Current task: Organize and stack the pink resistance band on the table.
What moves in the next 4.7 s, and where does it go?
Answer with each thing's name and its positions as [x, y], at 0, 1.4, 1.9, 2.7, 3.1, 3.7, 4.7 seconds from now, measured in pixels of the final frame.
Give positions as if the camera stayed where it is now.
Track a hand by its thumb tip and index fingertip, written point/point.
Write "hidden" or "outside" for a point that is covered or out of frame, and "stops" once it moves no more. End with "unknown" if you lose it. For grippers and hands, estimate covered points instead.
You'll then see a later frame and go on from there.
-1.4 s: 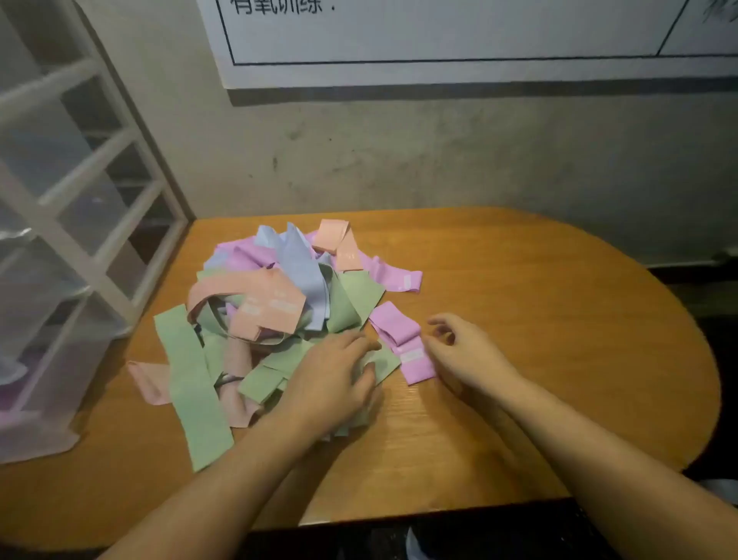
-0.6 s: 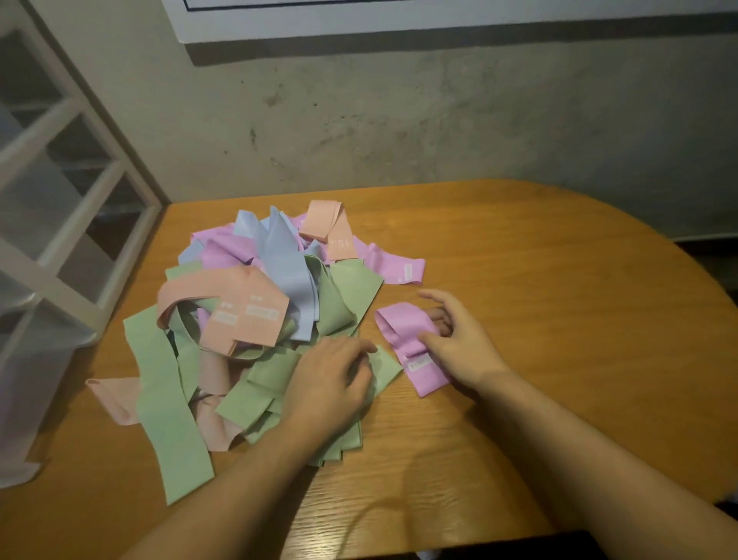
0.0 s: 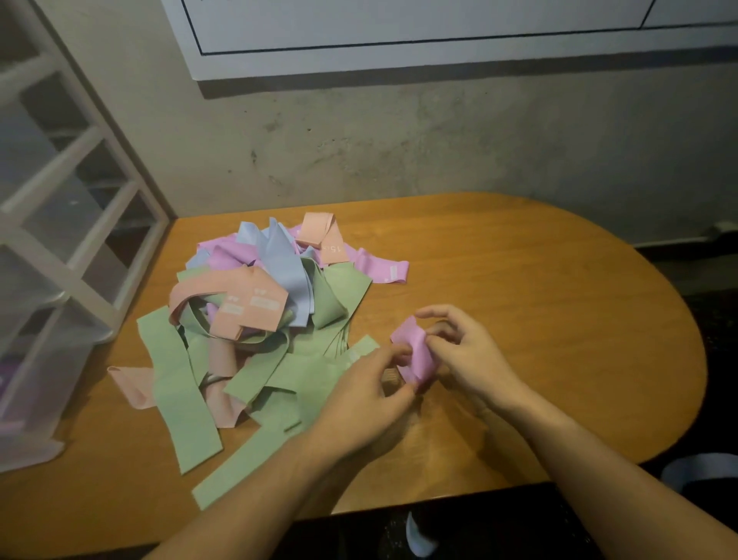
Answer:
pink resistance band: [413, 350] [489, 345] [488, 332] [497, 335] [506, 335] [481, 340] [481, 340]
left hand: [418, 384]/[421, 358] [450, 303]/[440, 266] [422, 258]/[407, 233] [442, 287]/[452, 264] [451, 347]/[464, 341] [392, 370]/[399, 362] [374, 415]/[376, 398]
right hand: [433, 340]/[416, 317] [462, 315]/[456, 332] [472, 343]/[468, 344] [487, 364]/[480, 351] [482, 372]/[472, 355] [483, 389]/[469, 372] [407, 385]/[399, 380]

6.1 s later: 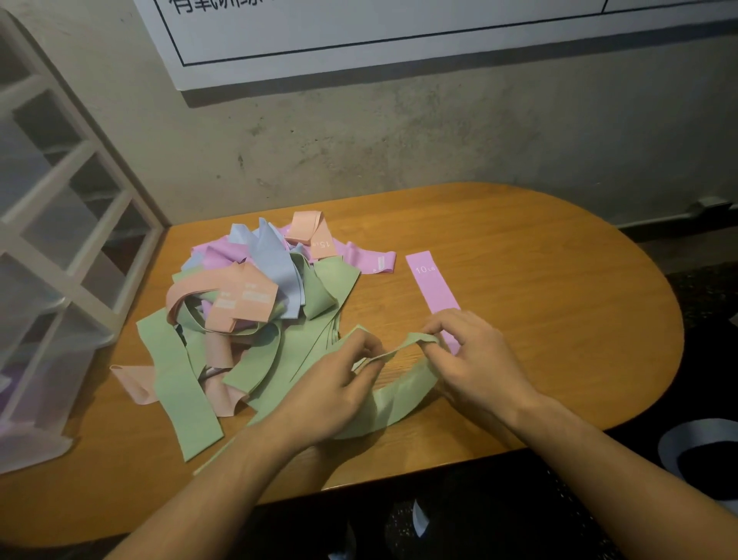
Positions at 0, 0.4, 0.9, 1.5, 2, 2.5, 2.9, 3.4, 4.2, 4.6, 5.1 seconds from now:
green resistance band: [398, 393] [399, 385] [401, 364] [416, 352] [429, 312] [431, 314] [471, 301] [493, 306] [512, 307] stops
left hand: [381, 359]/[382, 358] [402, 360]/[388, 353] [411, 327]/[405, 321] [425, 309]/[438, 288] [417, 265]/[427, 250] [399, 260]/[397, 248] [440, 252]/[442, 236] [460, 257]/[454, 246] [491, 311]/[491, 291] [497, 315]/[501, 298] [493, 316]/[497, 296]
right hand: [423, 341]/[421, 344] [419, 329]/[412, 329] [428, 293]/[421, 297] [430, 269]/[406, 277] [457, 272]/[404, 303] [442, 323]/[442, 330] [488, 317]/[486, 319] [519, 332]/[516, 312] [538, 380]/[524, 346] [549, 379]/[530, 348] [548, 378]/[535, 367]

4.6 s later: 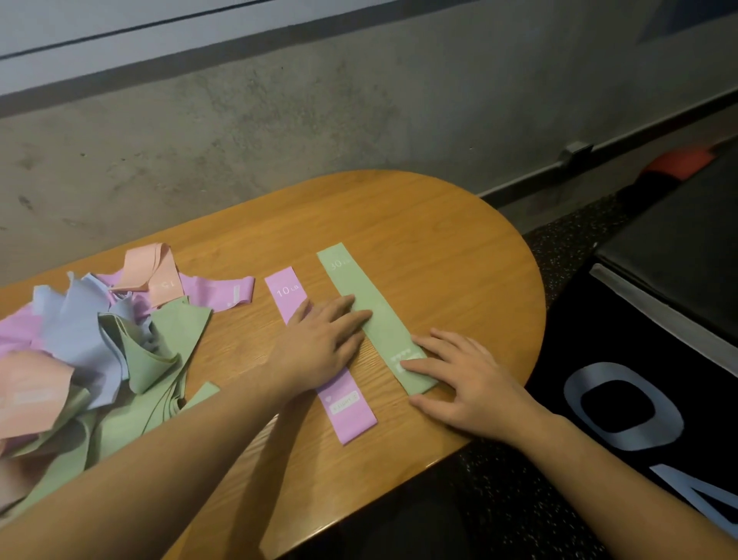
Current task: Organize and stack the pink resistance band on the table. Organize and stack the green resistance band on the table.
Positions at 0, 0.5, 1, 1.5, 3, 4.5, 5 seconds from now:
green resistance band: [377, 318] [374, 318] [361, 320] [361, 320] [361, 320] [361, 320] hidden
green resistance band: hidden hidden hidden [131, 489] [131, 539] [228, 364] [352, 315]
left hand: [362, 330]/[369, 306] [357, 333]/[363, 306] [273, 380]/[283, 355] [166, 444]/[175, 411] [174, 416]/[183, 416] [187, 297]/[193, 287] [314, 250]/[314, 247]
right hand: [412, 399]/[399, 360] [413, 396]/[407, 380] [383, 389]/[372, 381] [257, 412]/[248, 402] [212, 366]/[225, 356] [294, 379]/[290, 381] [385, 337]/[392, 338]

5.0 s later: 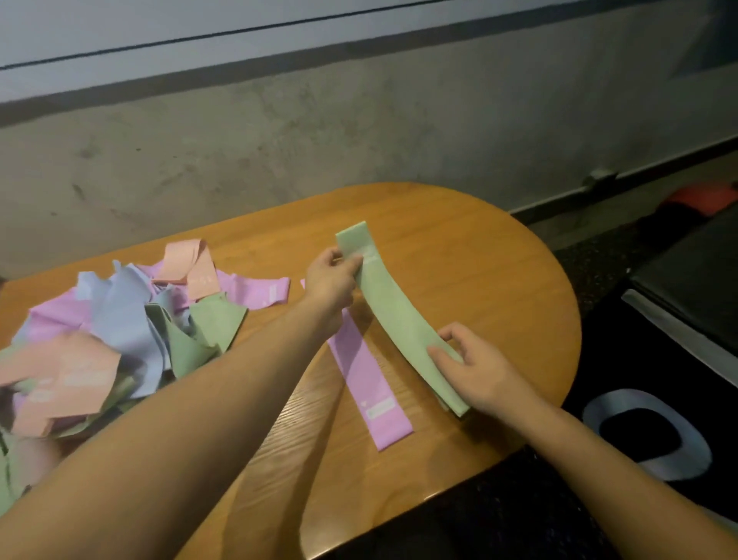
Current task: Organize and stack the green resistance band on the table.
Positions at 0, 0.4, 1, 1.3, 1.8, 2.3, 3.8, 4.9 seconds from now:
green resistance band: [399, 321] [409, 324] [409, 326] [413, 322] [418, 330] [419, 328] [411, 330] [411, 330]
green resistance band: hidden hidden hidden hidden hidden hidden [186, 347] [229, 410]
left hand: [358, 256]/[357, 253] [366, 263]/[366, 261] [365, 282]/[363, 263] [393, 329]/[400, 310] [398, 340]/[405, 311] [399, 318]/[394, 297] [174, 404]/[185, 378] [192, 361]/[195, 392]
right hand: [427, 346]/[432, 348] [438, 341]/[454, 352] [433, 362]/[435, 334] [429, 390]/[435, 348] [448, 405]/[443, 370] [455, 409]/[448, 370] [267, 378]/[254, 361] [195, 388]/[207, 397]

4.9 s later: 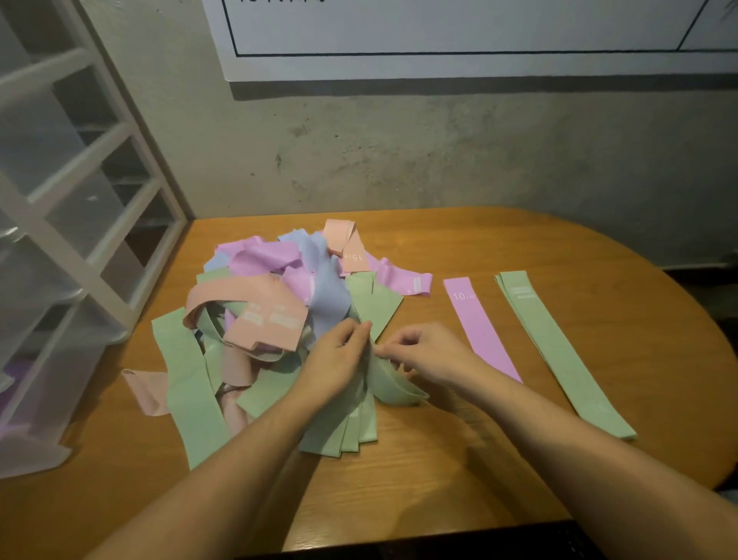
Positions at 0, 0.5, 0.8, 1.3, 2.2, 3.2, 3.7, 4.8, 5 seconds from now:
green resistance band: [386, 375] [420, 356] [446, 360] [456, 381] [437, 391] [449, 373] [449, 352] [564, 342] [572, 338]
left hand: [371, 323]/[362, 350] [400, 322]/[387, 327] [411, 325]/[399, 305] [417, 339]/[434, 298] [428, 333]/[427, 319] [409, 284]/[401, 296] [408, 285]/[403, 274] [491, 274]/[501, 261] [508, 271]/[509, 258]
right hand: [374, 346]/[379, 357] [427, 341]/[442, 345] [460, 364]/[483, 362] [471, 345]/[457, 343] [434, 337]/[434, 292] [458, 357]/[460, 336] [462, 329]/[443, 330] [567, 367]/[560, 357] [585, 367]/[578, 334]

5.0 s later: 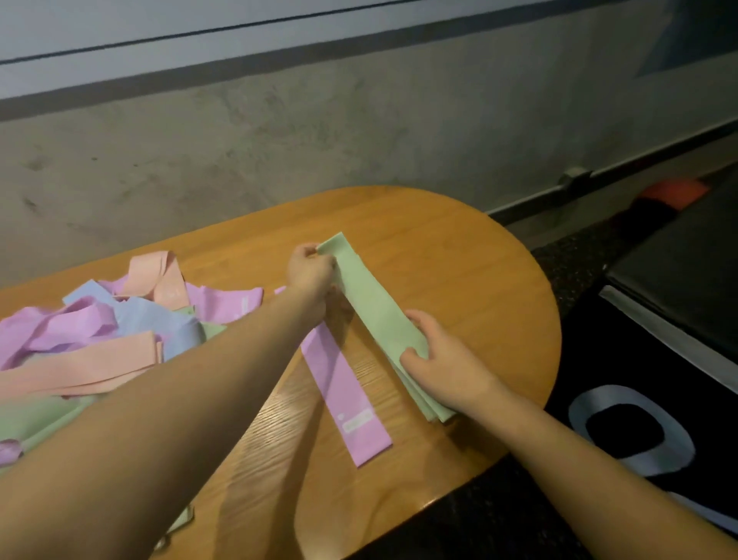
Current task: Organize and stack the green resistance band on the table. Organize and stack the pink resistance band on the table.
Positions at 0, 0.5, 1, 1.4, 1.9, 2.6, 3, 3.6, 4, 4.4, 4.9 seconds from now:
green resistance band: [382, 323] [389, 330] [388, 326] [390, 327] [377, 338] stops
peach-pink resistance band: [75, 369] [75, 369] [75, 369] [75, 369] [75, 369] [70, 360] [83, 365] [62, 374] [142, 370] [192, 390] [229, 386]
left hand: [328, 263]/[327, 249] [343, 261]/[339, 252] [337, 289]/[375, 258] [345, 289]/[376, 267] [296, 309]/[304, 286] [115, 405]/[119, 383] [92, 386]/[92, 365] [80, 393]/[80, 386] [109, 438]/[129, 423] [159, 491]/[170, 475] [162, 426]/[147, 383]
right hand: [403, 347]/[398, 312] [394, 355]/[411, 319] [393, 375]/[401, 321] [400, 375]/[404, 327] [369, 380]/[366, 333] [209, 415]/[198, 387] [188, 415]/[181, 393] [174, 411]/[167, 375] [140, 381]/[145, 365] [145, 407]/[161, 426] [134, 436]/[128, 422]

